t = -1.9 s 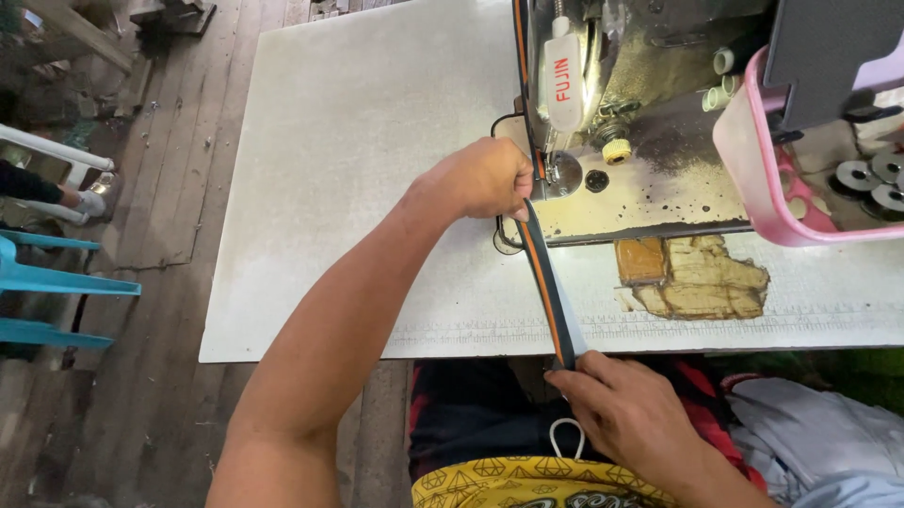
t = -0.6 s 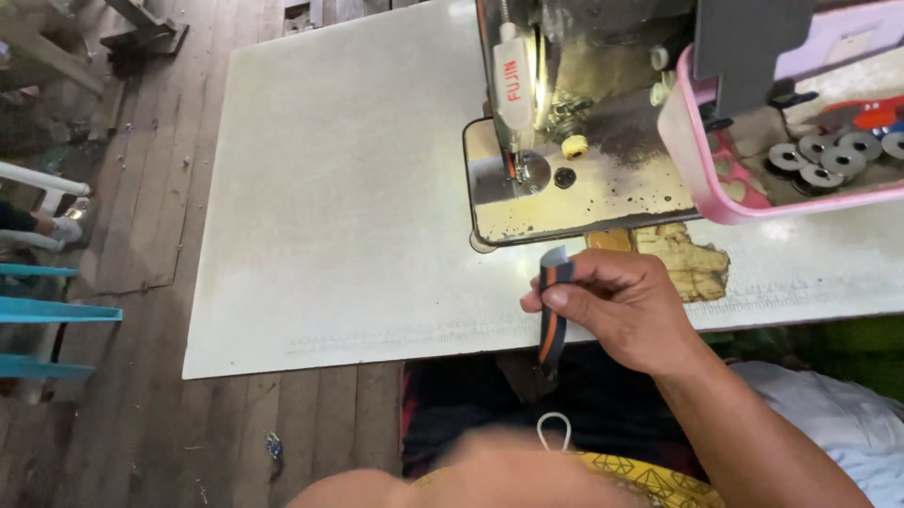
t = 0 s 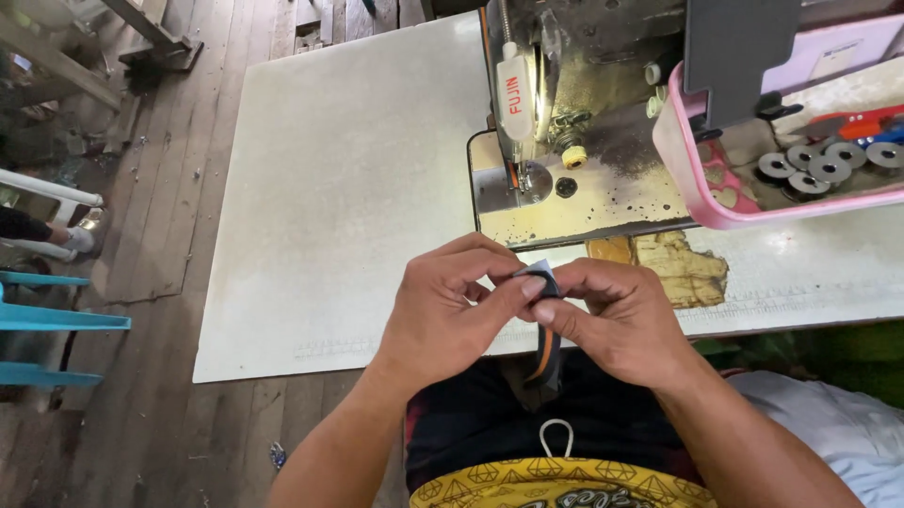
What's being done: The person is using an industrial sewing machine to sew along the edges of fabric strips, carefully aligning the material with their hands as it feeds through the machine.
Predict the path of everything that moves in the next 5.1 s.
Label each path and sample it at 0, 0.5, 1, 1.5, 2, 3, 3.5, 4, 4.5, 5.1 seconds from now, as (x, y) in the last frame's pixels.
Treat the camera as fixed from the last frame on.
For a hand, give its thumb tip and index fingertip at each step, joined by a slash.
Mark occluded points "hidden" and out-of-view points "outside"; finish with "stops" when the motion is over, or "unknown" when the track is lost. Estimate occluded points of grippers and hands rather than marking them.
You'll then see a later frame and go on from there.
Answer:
dark fabric strip with orange stripe and pale backing: (548, 336) (547, 357) (538, 301) (543, 292) (550, 275) (558, 293) (599, 292) (584, 302) (572, 312) (557, 319)
left hand: (535, 283)/(533, 284) (539, 264)/(538, 274) (524, 223)/(523, 238) (520, 221)/(524, 225) (525, 200)/(529, 207) (545, 221)/(548, 221) (485, 210)/(513, 197) (544, 263)/(529, 223) (550, 276)/(539, 218) (517, 262)/(528, 248)
right hand: (535, 314)/(528, 296) (552, 369)/(504, 318) (520, 300)/(521, 295) (520, 300)/(532, 280) (533, 280)/(536, 256) (546, 265)/(545, 267) (570, 268)/(568, 264) (592, 269)/(559, 263) (561, 273)/(554, 260) (536, 274)/(527, 249)

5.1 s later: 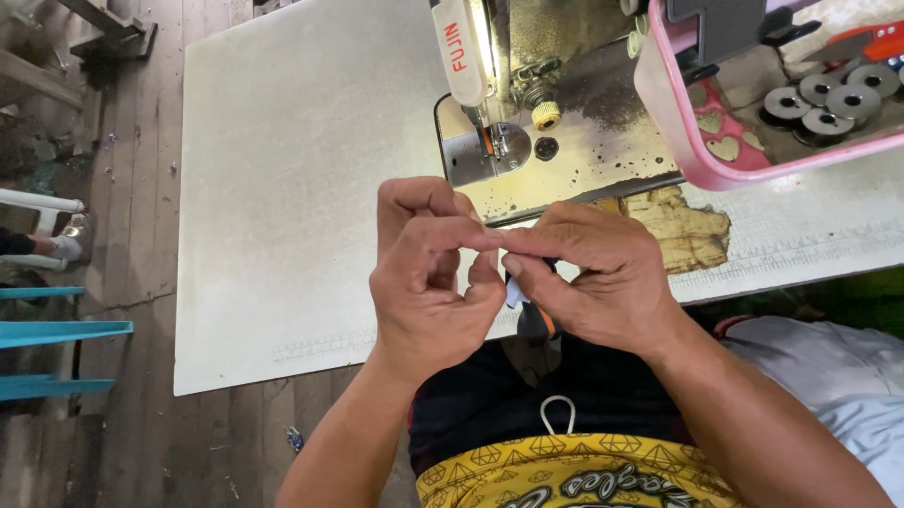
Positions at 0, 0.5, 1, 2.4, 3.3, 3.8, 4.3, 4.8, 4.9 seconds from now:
dark fabric strip with orange stripe and pale backing: (535, 310) (528, 311) (523, 304) (526, 293) (517, 269) (514, 275) (512, 282) (520, 260) (517, 258)
left hand: (485, 249)/(491, 236) (486, 242)/(461, 233) (480, 238)/(454, 215) (523, 223)/(523, 201) (494, 197)/(487, 194) unknown
right hand: (508, 260)/(495, 233) (502, 261)/(491, 238) (501, 257)/(485, 230) (525, 280)/(497, 229) (493, 275)/(493, 262) unknown

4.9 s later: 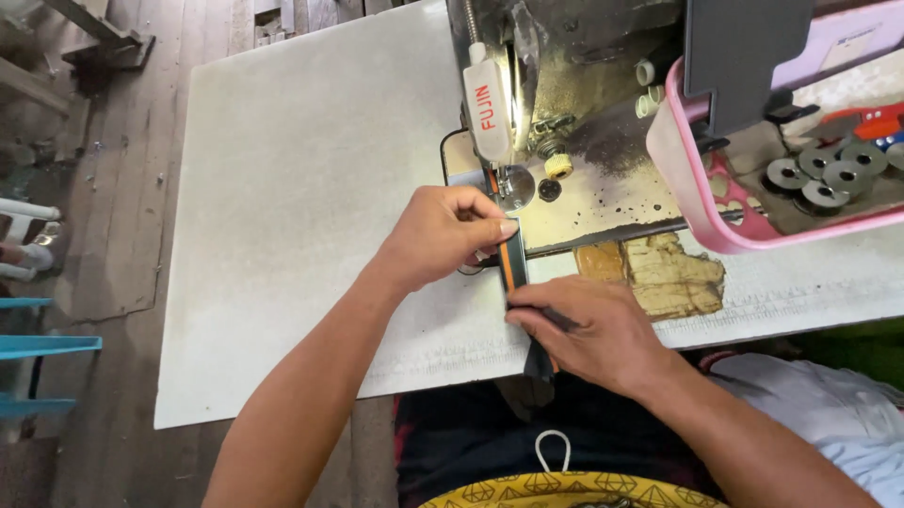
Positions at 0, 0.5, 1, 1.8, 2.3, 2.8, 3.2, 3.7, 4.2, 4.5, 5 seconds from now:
left hand: (507, 227)/(503, 223) (503, 208)/(495, 209) (501, 208)/(492, 211) (501, 220)/(505, 214) (477, 206)/(499, 208) (476, 203)/(498, 206) (476, 205)/(496, 208) (470, 208)/(499, 202) (454, 206)/(497, 196) (455, 198)/(488, 186) (452, 202)/(479, 186)
right hand: (520, 307)/(517, 276) (524, 260)/(516, 265) (527, 270)/(513, 268) (522, 266)/(513, 265) (519, 265)/(508, 264) (517, 258)/(504, 258) (519, 260)/(503, 257) (519, 256)/(504, 252) (539, 284)/(511, 263) (582, 449)/(557, 419) (556, 426)/(547, 424)

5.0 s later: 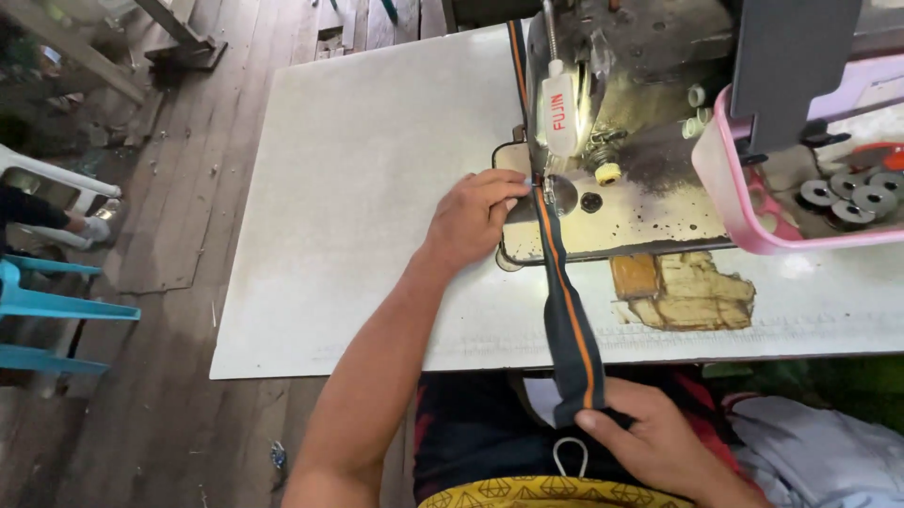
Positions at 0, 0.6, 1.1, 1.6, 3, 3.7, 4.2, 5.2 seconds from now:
dark fabric strip with orange stripe and pale backing: (565, 303) (564, 318) (563, 319) (568, 325) (556, 268) (546, 244) (547, 260) (552, 259)
dark fabric strip with orange stripe: (520, 78) (520, 78) (520, 78) (520, 78) (520, 78) (524, 106) (515, 114) (520, 97)
left hand: (503, 201)/(529, 189) (525, 254)/(540, 236) (565, 293)/(555, 250) (568, 304)/(554, 253) (553, 222)/(543, 182) (553, 128)/(543, 118) (531, 116)/(526, 124) (534, 150)/(542, 145)
right hand: (582, 413)/(572, 413) (570, 478)/(610, 475) (566, 472)/(608, 480) (577, 473)/(593, 455) (549, 365)/(565, 359) (548, 336)/(569, 339) stops

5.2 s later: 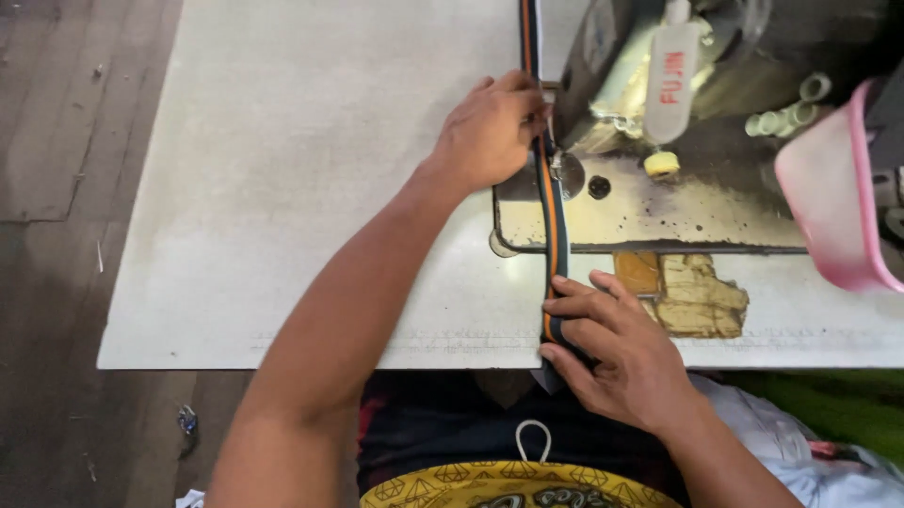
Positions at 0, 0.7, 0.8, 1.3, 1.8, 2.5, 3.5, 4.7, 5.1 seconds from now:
dark fabric strip with orange stripe and pale backing: (555, 254) (542, 268) (541, 273) (541, 266) (543, 259) (547, 264) (541, 268) (592, 268) (587, 270)
dark fabric strip with orange stripe: (531, 49) (528, 79) (528, 79) (528, 79) (528, 79) (528, 79) (528, 79) hidden hidden
left hand: (537, 117)/(545, 113) (525, 216)/(542, 200) (533, 233)/(543, 212) (546, 198)/(548, 187) (548, 214)/(540, 163) (559, 218)/(548, 157) (532, 183)/(539, 171) (585, 215)/(589, 219) (579, 208)/(565, 214)
right hand: (545, 349)/(564, 345) (566, 410)/(581, 397) (583, 416)/(580, 392) (543, 374)/(546, 354) (548, 372)/(552, 356) (547, 370)/(550, 355) (562, 204)/(562, 201) (586, 260)/(602, 261) (699, 369)/(660, 347)

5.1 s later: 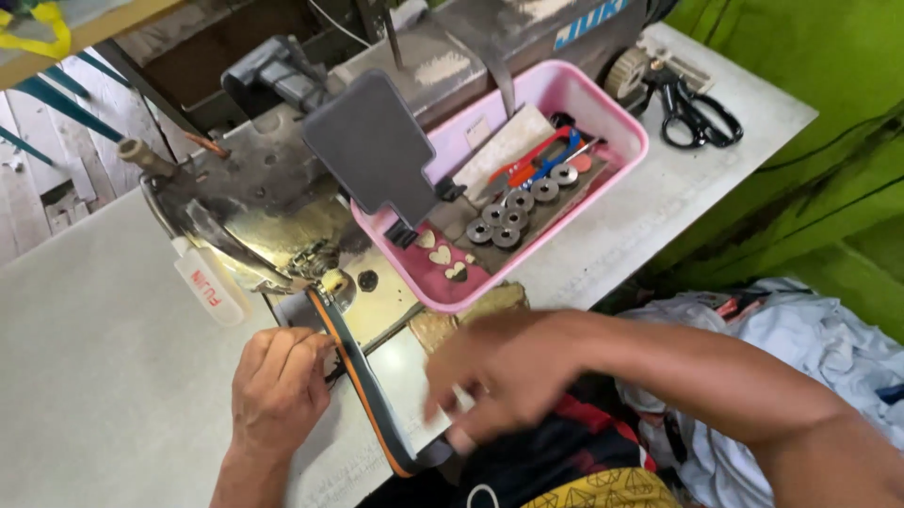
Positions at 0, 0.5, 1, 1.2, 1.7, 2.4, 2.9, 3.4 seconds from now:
dark fabric strip with orange stripe and pale backing: (360, 384) (361, 376) (364, 378) (364, 378) (364, 378) (365, 384) (345, 402) (339, 403)
red and blue thread snips: (537, 161) (512, 174) (521, 160) (529, 134) (496, 428) (391, 344) (402, 333) (399, 334)
left hand: (320, 343)/(323, 348) (327, 341)/(323, 346) (319, 344)/(322, 355) (314, 342)/(318, 354) (319, 344)/(324, 352) (349, 357)/(353, 345) (322, 355)/(334, 355) (319, 348)/(332, 357)
right hand: (449, 425)/(431, 416) (518, 158)/(497, 143) (532, 152)/(526, 149) (547, 120)/(538, 125) (501, 445)/(464, 427) (417, 350)/(417, 340) (393, 354)/(408, 326) (389, 354)/(406, 327)

